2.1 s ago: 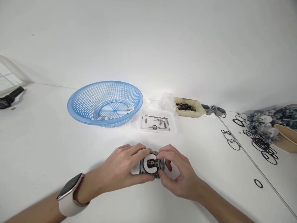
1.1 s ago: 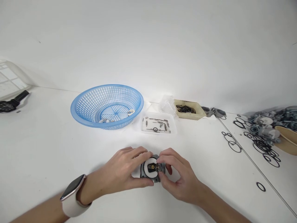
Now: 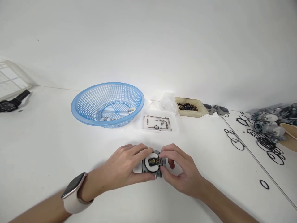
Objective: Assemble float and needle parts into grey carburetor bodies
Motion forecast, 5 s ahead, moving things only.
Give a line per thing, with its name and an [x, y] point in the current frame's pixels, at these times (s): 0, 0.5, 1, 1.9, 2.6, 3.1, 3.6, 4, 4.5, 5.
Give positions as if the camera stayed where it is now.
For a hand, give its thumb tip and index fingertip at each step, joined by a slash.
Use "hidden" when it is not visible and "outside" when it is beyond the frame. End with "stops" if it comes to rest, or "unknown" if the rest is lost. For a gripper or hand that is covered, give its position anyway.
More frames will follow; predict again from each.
right hand: [165, 166]/[159, 161] [165, 165]/[158, 160] [164, 166]/[158, 161] [164, 165]/[161, 152] [165, 169]/[157, 159] [166, 168]/[157, 159] [165, 167]/[157, 159] [165, 166]/[158, 157] [165, 166]/[158, 159] [165, 165]/[159, 160]

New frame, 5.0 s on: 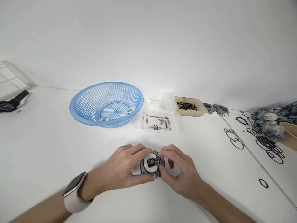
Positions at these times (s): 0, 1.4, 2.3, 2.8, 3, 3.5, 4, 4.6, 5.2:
right hand: [164, 164]/[158, 159] [164, 172]/[157, 158] [165, 172]/[156, 160] [165, 172]/[155, 160] [164, 169]/[157, 159] [164, 167]/[158, 157] [164, 173]/[156, 160] [166, 172]/[156, 163] [165, 169]/[157, 161]

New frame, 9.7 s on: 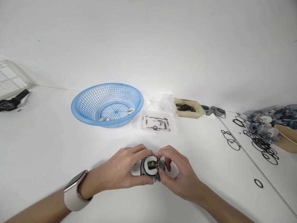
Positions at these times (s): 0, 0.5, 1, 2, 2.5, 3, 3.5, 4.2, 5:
right hand: [163, 169]/[156, 159] [164, 174]/[154, 161] [163, 170]/[153, 163] [162, 168]/[153, 167] [162, 169]/[153, 165] [162, 168]/[153, 162] [163, 170]/[155, 162] [162, 169]/[154, 164] [163, 170]/[155, 161]

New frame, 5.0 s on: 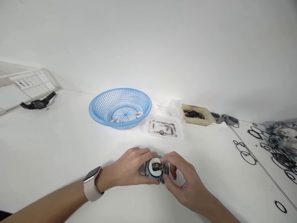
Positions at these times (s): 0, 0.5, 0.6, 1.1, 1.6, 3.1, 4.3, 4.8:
right hand: [168, 175]/[161, 164] [170, 175]/[162, 164] [169, 174]/[162, 165] [169, 173]/[161, 164] [169, 174]/[160, 165] [170, 177]/[161, 166] [170, 174]/[161, 157] [170, 174]/[161, 155]

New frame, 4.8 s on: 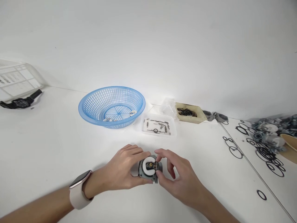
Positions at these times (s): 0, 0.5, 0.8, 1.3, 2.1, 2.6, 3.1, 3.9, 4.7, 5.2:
left hand: [154, 181]/[152, 159] [150, 183]/[155, 162] [149, 183]/[155, 160] [151, 183]/[153, 160] [152, 185]/[153, 160] [152, 187]/[154, 162] [153, 187]/[155, 161] [152, 174]/[152, 176] [151, 173]/[152, 169] [151, 166]/[148, 172]
right hand: [163, 171]/[154, 154] [163, 177]/[154, 159] [163, 173]/[154, 157] [163, 178]/[151, 160] [164, 173]/[153, 157] [164, 181]/[150, 164] [164, 182]/[149, 164] [157, 178]/[157, 156] [154, 215]/[155, 160] [176, 175]/[159, 154]

